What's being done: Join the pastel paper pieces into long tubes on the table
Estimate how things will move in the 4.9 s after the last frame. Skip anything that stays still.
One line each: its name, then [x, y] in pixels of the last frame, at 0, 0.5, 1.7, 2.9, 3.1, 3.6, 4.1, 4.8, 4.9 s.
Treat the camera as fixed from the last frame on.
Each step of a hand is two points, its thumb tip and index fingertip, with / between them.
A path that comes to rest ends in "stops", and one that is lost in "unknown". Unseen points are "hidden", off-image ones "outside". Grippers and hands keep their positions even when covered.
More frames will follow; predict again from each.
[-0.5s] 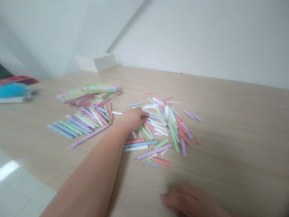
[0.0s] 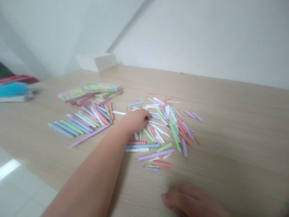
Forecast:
thin white refill stick: [158, 124] [169, 121] [172, 143] hidden hidden hidden hidden hidden hidden
left hand: [147, 120]/[148, 121] [154, 119]/[155, 120] [159, 138]/[161, 137] [160, 126]/[161, 127] [162, 129]/[164, 130] [158, 126]/[163, 125] [159, 124]/[159, 126] [158, 122]/[161, 122] [158, 122]/[161, 122]

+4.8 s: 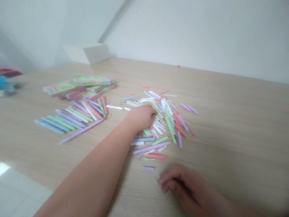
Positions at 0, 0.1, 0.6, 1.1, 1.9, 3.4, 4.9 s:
thin white refill stick: hidden hidden hidden hidden [154, 118] [175, 130] [174, 131]
left hand: [154, 115]/[156, 116] [154, 116]/[156, 116] [154, 114]/[151, 116] [148, 114]/[147, 116] [148, 115]/[147, 117] [166, 126]/[170, 128] [166, 129]/[168, 131]
right hand: [172, 183]/[163, 185] [172, 184]/[163, 185] [172, 185]/[164, 187] [173, 186]/[165, 189] [171, 188]/[163, 188] [185, 133]/[185, 131] [183, 135]/[183, 134]

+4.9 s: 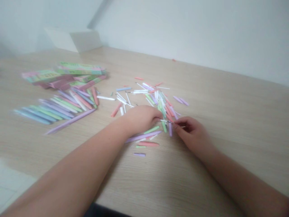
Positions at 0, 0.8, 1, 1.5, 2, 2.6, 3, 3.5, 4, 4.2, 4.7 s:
thin white refill stick: [165, 121] [167, 125] [166, 122] [168, 120] [167, 122] [170, 124] [175, 124] [171, 119] [169, 120] stops
long pink pen tube: hidden hidden hidden hidden hidden hidden hidden [173, 112] [181, 119] [186, 119] [188, 123]
left hand: [158, 119]/[159, 121] [162, 124]/[165, 126] [163, 128]/[168, 116] [165, 137]/[168, 97] [170, 134]/[168, 101] [176, 133]/[168, 120] [176, 128]/[170, 127] [169, 121]/[160, 127] [168, 122]/[159, 128] [167, 123]/[159, 129] [167, 124]/[159, 130]
right hand: [173, 125]/[174, 124] [171, 128]/[168, 126] [176, 124]/[173, 124] [180, 121]/[179, 122] [179, 124]/[176, 123] [177, 127]/[174, 126] [175, 128]/[174, 120] [174, 124]/[171, 119] [179, 120]/[179, 120] [181, 120]/[182, 122] [180, 123]/[181, 124]

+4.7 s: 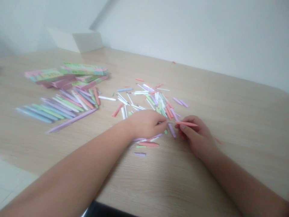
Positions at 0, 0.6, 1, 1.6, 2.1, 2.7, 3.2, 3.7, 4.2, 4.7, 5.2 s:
long pink pen tube: [187, 124] [183, 124] [177, 129] [175, 131] [177, 132] hidden hidden hidden hidden hidden hidden
short pink tube: [149, 144] [149, 144] [149, 144] [149, 144] [149, 144] [149, 144] [149, 144] [149, 144] [149, 138] [156, 120] [156, 120]
left hand: [167, 125]/[159, 130] [167, 125]/[158, 131] [174, 126]/[165, 131] [177, 121]/[177, 125] [180, 126]/[177, 124] [182, 125]/[176, 120] [180, 126]/[173, 116] [177, 120]/[172, 118] [157, 90]/[160, 102] [160, 103]/[163, 104] [169, 112]/[170, 118]
right hand: [179, 124]/[181, 124] [178, 125]/[178, 126] [171, 130]/[170, 127] [168, 132]/[166, 130] [168, 133]/[166, 134] [167, 134]/[169, 129] [170, 135]/[171, 131] [171, 164]/[168, 152] [143, 187]/[134, 151] [162, 129]/[165, 112] [160, 126]/[159, 128]

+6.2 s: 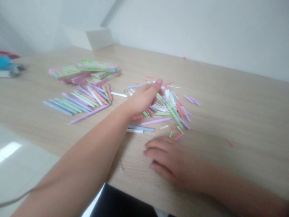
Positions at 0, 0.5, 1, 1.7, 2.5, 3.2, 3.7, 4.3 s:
long pink pen tube: hidden [151, 86] [159, 91] [156, 89] hidden hidden hidden hidden
short pink tube: [178, 137] [178, 137] [200, 152] [170, 127] stops
left hand: [163, 78]/[163, 97] [148, 70]/[152, 89] [155, 80]/[157, 95] [150, 76]/[157, 91] [149, 75]/[159, 98] [152, 77]/[162, 100] [169, 93]/[164, 103] [90, 92]/[91, 94]
right hand: [154, 165]/[146, 153] [119, 205]/[111, 165] [184, 204]/[178, 164] [162, 132]/[164, 112] [164, 132]/[165, 111] [198, 145]/[204, 122] unknown

